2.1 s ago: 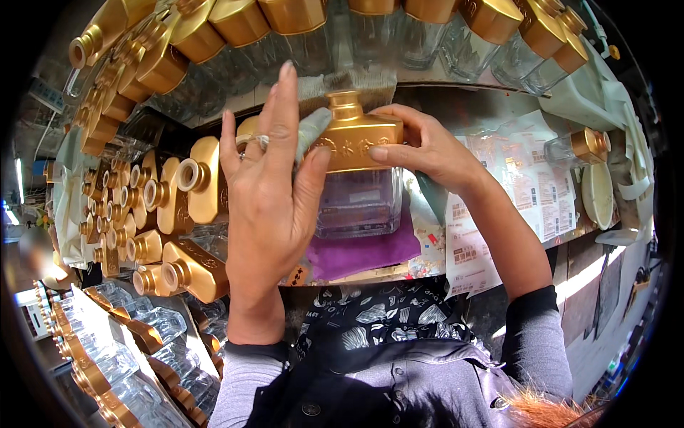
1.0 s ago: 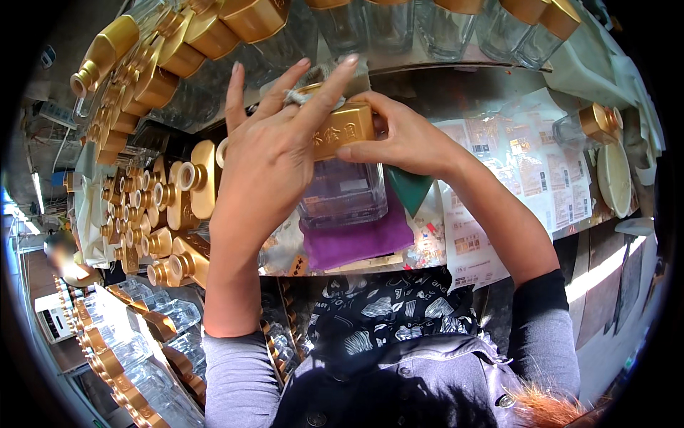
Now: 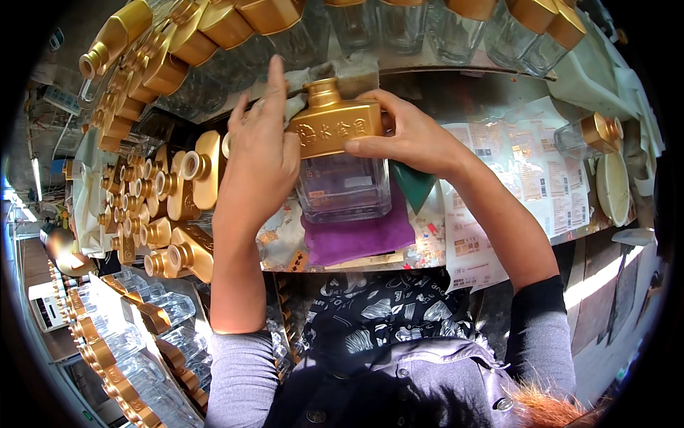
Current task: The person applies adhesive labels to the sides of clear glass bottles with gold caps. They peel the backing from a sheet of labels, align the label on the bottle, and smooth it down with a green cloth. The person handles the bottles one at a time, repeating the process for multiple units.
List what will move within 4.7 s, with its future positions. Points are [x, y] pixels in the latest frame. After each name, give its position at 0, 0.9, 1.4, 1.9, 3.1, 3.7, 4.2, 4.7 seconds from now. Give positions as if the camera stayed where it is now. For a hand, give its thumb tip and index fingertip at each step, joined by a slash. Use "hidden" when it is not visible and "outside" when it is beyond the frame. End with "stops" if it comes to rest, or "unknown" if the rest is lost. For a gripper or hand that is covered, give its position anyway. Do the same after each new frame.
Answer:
clear glass bottle with gold top: [340, 156] [344, 155] [341, 155] [252, 217] [529, 299] hidden hidden [522, 309]
clear glass bottle with gold top: [203, 255] [203, 255] [203, 255] hidden [231, 254] [220, 237] [337, 290] [344, 160]
green smoothing cloth: [414, 184] [415, 181] [414, 181] [373, 273] hidden [528, 309] [434, 331] [410, 196]
small gray wiping rag: [291, 107] [313, 113] [296, 105] hidden [155, 274] [178, 262] [216, 243] hidden
left hand: [283, 132]/[277, 57] [287, 151]/[293, 68] [286, 124]/[280, 60] [260, 201]/[275, 134] [192, 247]/[161, 236] [185, 234]/[172, 211] [303, 274]/[279, 249] [294, 155]/[310, 132]
right hand: [349, 150]/[357, 108] [350, 148]/[356, 109] [351, 152]/[354, 107] [323, 263]/[350, 197] [532, 291]/[538, 287] [546, 302]/[550, 301] [385, 316]/[396, 226] [351, 174]/[353, 159]

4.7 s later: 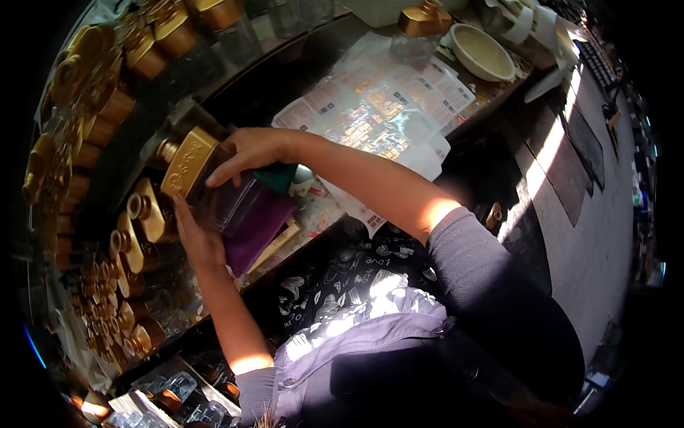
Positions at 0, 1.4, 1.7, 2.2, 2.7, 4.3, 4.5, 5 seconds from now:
green smoothing cloth: [276, 178] [452, 257] [410, 230] [289, 216] [465, 47] [499, 66] [499, 60] [495, 61]
transparent label with gold lettering: hidden [412, 224] [341, 188] [222, 185] [421, 16] [304, 197] [300, 194] [298, 202]
left hand: [173, 196]/[184, 177] [176, 195]/[185, 175] [172, 197]/[186, 175] [173, 213]/[187, 184] [181, 219]/[178, 198] [295, 191]/[288, 192] [296, 187]/[292, 188] [294, 195]/[291, 196]
right hand: [213, 185]/[222, 177] [427, 220]/[429, 223] [358, 184]/[363, 181] [228, 184]/[232, 178] [441, 1]/[433, 3] [480, 38]/[487, 48] [466, 38]/[463, 50] [467, 40]/[470, 50]

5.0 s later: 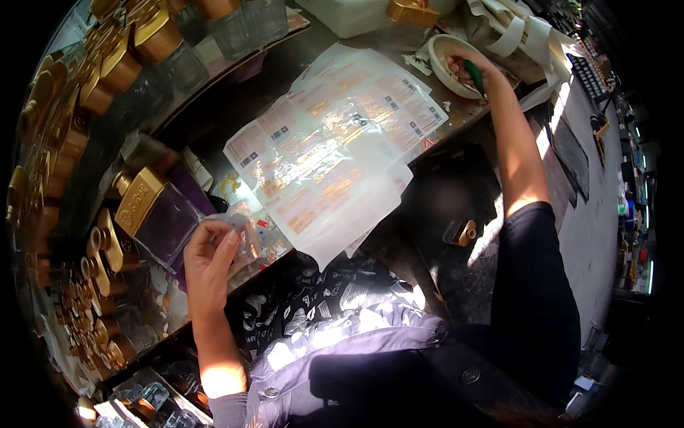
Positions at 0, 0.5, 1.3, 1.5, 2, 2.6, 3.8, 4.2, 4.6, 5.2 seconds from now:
clear glass bottle with gold top: [160, 214] [160, 214] [160, 214] [164, 209] [164, 206] [169, 200] stops
green smoothing cloth: [474, 76] [376, 183] [470, 61] [369, 88] [237, 238] [255, 229] [254, 233] [258, 232] [259, 236] [259, 242]
transparent label with gold lettering: [239, 240] [292, 182] [146, 270] [145, 252] [166, 226] [173, 219] [174, 219] [176, 219] stops
left hand: [235, 234]/[233, 233] [277, 189]/[279, 187] [154, 276]/[141, 263] [149, 256]/[139, 240] [158, 242]/[146, 221] [157, 242]/[146, 219] [169, 247]/[148, 222] [170, 251]/[149, 223] stops
right hand: [445, 52]/[447, 63] [299, 180]/[290, 146] [451, 42]/[458, 48] [306, 68]/[319, 79] [176, 221]/[186, 222] [188, 218]/[205, 201] [190, 220]/[207, 203] [195, 219]/[205, 201] [196, 222]/[205, 199] [195, 221]/[208, 204]

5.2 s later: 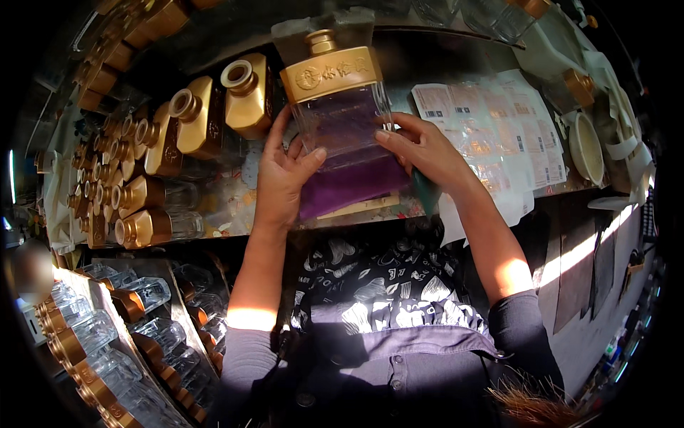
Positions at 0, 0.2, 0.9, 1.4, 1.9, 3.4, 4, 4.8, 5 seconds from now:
green smoothing cloth: [425, 193] [423, 190] [429, 186] [418, 188] [421, 190] [421, 187] [444, 160] [342, 80] [363, 182]
left hand: [326, 150]/[294, 108] [320, 141]/[295, 107] [281, 130]/[292, 108] [287, 135]/[295, 108] [329, 146]/[296, 104] [310, 141]/[291, 109] [325, 145]/[294, 107] [325, 145]/[295, 107] [295, 130]/[296, 106]
right hand: [378, 136]/[378, 128] [374, 128]/[378, 128] [400, 112]/[377, 121] [380, 135]/[383, 123] [381, 135]/[384, 124] [394, 116]/[378, 123] [456, 113]/[432, 137] [360, 98]/[350, 73] [393, 189]/[377, 187]

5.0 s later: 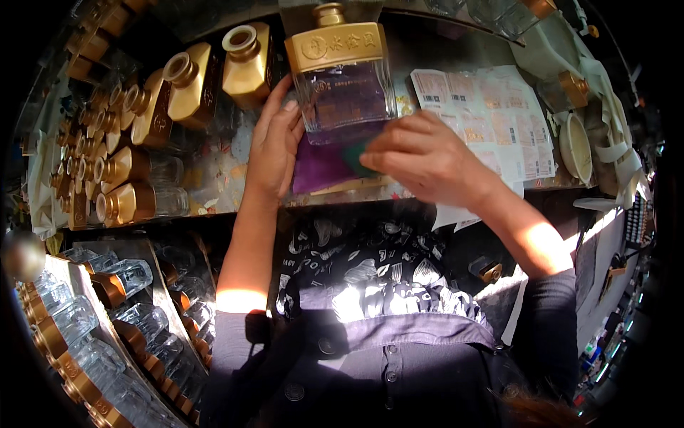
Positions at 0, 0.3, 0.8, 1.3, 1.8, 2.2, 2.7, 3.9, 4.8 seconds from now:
clear glass bottle with gold top: [341, 77] [338, 73] [337, 76] [337, 79] [337, 79] [336, 79] [338, 77] [338, 76] [369, 88]
green smoothing cloth: [361, 157] [404, 125] [406, 140] [407, 133] [414, 148] [409, 142] [414, 117] [331, 99] [436, 200]
small gray wiping rag: [242, 143] [242, 143] [242, 143] [242, 143] [242, 143] [242, 143] hidden [260, 125] [291, 72]
left hand: [293, 102]/[293, 80] [336, 98]/[289, 67] [338, 90]/[290, 59] [336, 85]/[290, 53] [350, 100]/[298, 56] [348, 95]/[299, 52] [319, 96]/[291, 67] [318, 160]/[278, 91] [370, 142]/[337, 55]
right hand: [391, 166]/[376, 162] [421, 117]/[409, 107] [361, 98]/[382, 76] [356, 88]/[374, 84] [366, 109]/[375, 100] [360, 102]/[371, 89] [406, 67]/[387, 86] [369, 124]/[363, 117] [430, 144]/[417, 132]

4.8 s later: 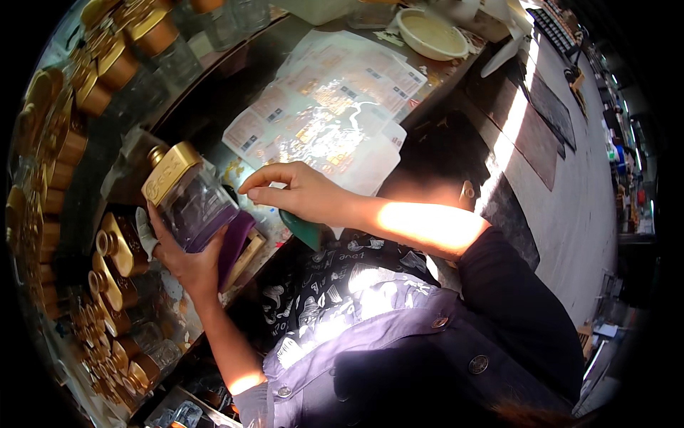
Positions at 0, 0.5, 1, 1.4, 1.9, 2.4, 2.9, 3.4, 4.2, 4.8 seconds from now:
clear glass bottle with gold top: [189, 196] [192, 195] [161, 196] [156, 199] [154, 198] [167, 190] [163, 193] [160, 193] [169, 195] [162, 196]
green smoothing cloth: [302, 228] [322, 190] [232, 217] [411, 166] [405, 141] [365, 130] [256, 244] [237, 181] [236, 193] [242, 199]
small gray wiping rag: [144, 230] hidden hidden hidden hidden hidden [160, 292] stops
transparent label with barcode: hidden hidden hidden [384, 124] [381, 118] [308, 120] [169, 199] [178, 196] [186, 206] [181, 207]
left hand: [225, 228]/[151, 199] [162, 193]/[152, 188] [139, 218]/[122, 209] [138, 225]/[132, 223] [137, 225]/[132, 216] [143, 215]/[141, 196] [143, 232]/[147, 207] [177, 213]/[139, 203] [154, 212]/[137, 203] [157, 215]/[142, 202]
right hand: [254, 197]/[245, 192] [277, 157]/[271, 151] [186, 190]/[187, 159] [395, 128]/[391, 114] [395, 112]/[402, 126] [314, 96]/[317, 103] [196, 208]/[192, 202] [178, 178]/[196, 145] [176, 182]/[190, 176] [180, 198]/[186, 182]

